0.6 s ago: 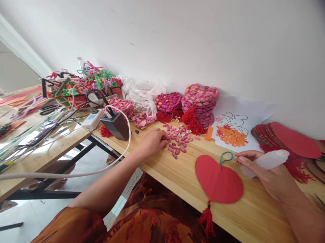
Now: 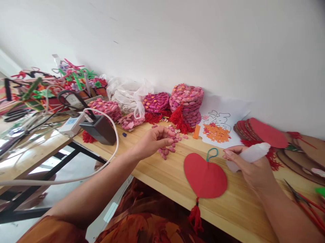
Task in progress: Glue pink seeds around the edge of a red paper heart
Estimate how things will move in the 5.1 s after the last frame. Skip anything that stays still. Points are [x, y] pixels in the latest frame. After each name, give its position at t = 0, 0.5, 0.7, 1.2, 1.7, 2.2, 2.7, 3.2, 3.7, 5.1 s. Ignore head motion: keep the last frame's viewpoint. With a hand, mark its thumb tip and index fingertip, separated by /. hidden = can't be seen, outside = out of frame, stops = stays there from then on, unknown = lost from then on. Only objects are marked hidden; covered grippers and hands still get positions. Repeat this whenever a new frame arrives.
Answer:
translucent white glue bottle: [249, 156] [246, 160] [244, 160] [243, 158] [240, 159] [263, 156] [271, 158] [243, 163] [242, 165] [259, 161]
pink seed: [173, 140] [221, 151] [221, 154] [219, 154] [219, 157] [213, 149] [192, 145] [219, 165] [220, 161] hidden
left hand: [177, 140]/[173, 138] [229, 156]/[220, 150] [227, 159]/[220, 152] [219, 158]/[216, 153] [218, 159]/[215, 156] [213, 151]/[210, 148] [189, 143]/[191, 147] [224, 168]/[220, 161] [223, 162]/[218, 159] [163, 119]/[166, 122]
right hand: [225, 150]/[226, 152] [222, 156]/[218, 157] [222, 156]/[218, 158] [221, 155]/[218, 158] [221, 159]/[220, 161] [237, 150]/[237, 153] [244, 154]/[245, 158] [221, 164]/[223, 170] [220, 162]/[220, 168] [235, 151]/[231, 153]

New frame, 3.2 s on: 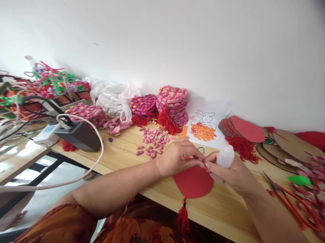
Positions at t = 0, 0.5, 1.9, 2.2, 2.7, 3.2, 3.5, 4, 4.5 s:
translucent white glue bottle: [223, 161] [223, 162] [237, 157] stops
left hand: [207, 167]/[204, 160] [206, 161]/[202, 158] [149, 122]/[153, 125] [144, 128]/[150, 129] [154, 133]/[160, 130] [152, 127]/[154, 129] [153, 128]/[160, 127] [155, 132]/[167, 134] [164, 137]/[175, 137]
right hand: [205, 163]/[207, 168] [204, 161]/[204, 166] [216, 149]/[214, 151] stops

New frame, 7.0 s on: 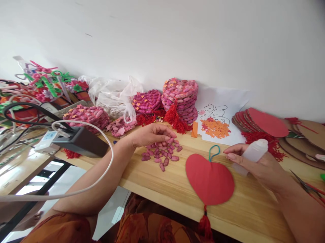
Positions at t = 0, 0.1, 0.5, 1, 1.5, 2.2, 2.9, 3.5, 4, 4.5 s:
translucent white glue bottle: [251, 156] [252, 156] [252, 156] [253, 156] [253, 157] [253, 156] [254, 156] [260, 162] [276, 152] [275, 147]
left hand: [173, 139]/[175, 138] [169, 135]/[171, 134] [161, 138]/[166, 140] [164, 136]/[171, 137] [158, 139]/[162, 139] [161, 138]/[164, 140] [161, 139]/[164, 138] [159, 139]/[161, 139] [158, 136]/[161, 134] [158, 138]/[162, 138]
right hand: [226, 154]/[225, 153] [226, 154]/[224, 152] [228, 154]/[225, 152] [227, 156]/[225, 152] [227, 156]/[225, 153] [226, 155]/[224, 153] [226, 156]/[225, 153] [235, 169]/[235, 155] [246, 159]/[242, 151] [250, 156]/[251, 149]

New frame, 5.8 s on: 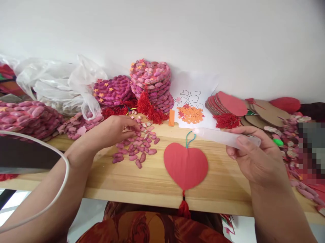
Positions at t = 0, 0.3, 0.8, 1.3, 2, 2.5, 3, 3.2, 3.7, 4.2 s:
translucent white glue bottle: [229, 138] [232, 136] [229, 135] [229, 134] [230, 136] [222, 140] [222, 142] [222, 142] [221, 143] [221, 144]
pink seed: hidden hidden [139, 134] [144, 123] [178, 128] [176, 129] stops
left hand: [136, 132]/[138, 133] [137, 132]/[140, 135] [134, 134]/[139, 136] [144, 122]/[141, 119] [183, 130]/[176, 127] [178, 132]/[172, 130] [178, 134]/[172, 131] [179, 135]/[173, 132] [179, 134]/[173, 132] [179, 131]/[172, 129]
right hand: [236, 136]/[235, 132] [238, 131]/[235, 130] [236, 132]/[234, 131] [234, 135]/[232, 129] [242, 136]/[242, 128] [225, 144]/[229, 133] [222, 144]/[228, 134] [221, 144]/[229, 134] [221, 144]/[228, 134] [223, 147]/[228, 137]

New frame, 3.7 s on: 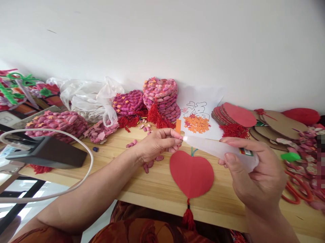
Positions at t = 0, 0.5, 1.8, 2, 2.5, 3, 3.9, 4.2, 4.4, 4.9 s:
translucent white glue bottle: [223, 151] [223, 153] [215, 153] [214, 154] [214, 153] [229, 140] [252, 159] [251, 160] [250, 160] [248, 160]
pink seed: [181, 138] [181, 137] [180, 135] [180, 135] [179, 135] [182, 138] [201, 158] stops
left hand: [184, 142]/[179, 139] [184, 139]/[178, 137] [183, 136]/[178, 135] [182, 136]/[178, 136] [181, 135]/[177, 135] [184, 140]/[180, 139] [197, 158]/[198, 159] [198, 157]/[198, 160] [197, 157]/[197, 159] [196, 158]/[198, 159]
right hand: [223, 153]/[229, 143] [225, 155]/[229, 146] [216, 158]/[221, 149] [214, 158]/[219, 148] [214, 158]/[218, 150] [242, 136]/[237, 136] [253, 159]/[240, 164] [251, 159]/[238, 164] [250, 158]/[237, 164] [246, 162]/[237, 165]

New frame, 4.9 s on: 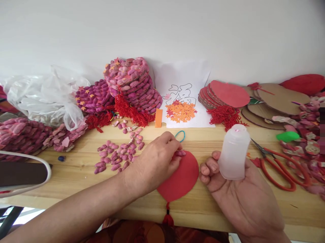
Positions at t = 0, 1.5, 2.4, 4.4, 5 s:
translucent white glue bottle: [235, 153] [231, 153] [239, 149] [268, 193] [251, 153]
left hand: [177, 154]/[180, 154] [175, 153]/[180, 152] [183, 166]/[180, 166] [186, 165]/[180, 163] [185, 164]/[182, 164]
right hand: [232, 155]/[221, 160] [229, 151]/[219, 159] [230, 152]/[221, 153] [258, 190]/[246, 183] [251, 155]/[252, 148]

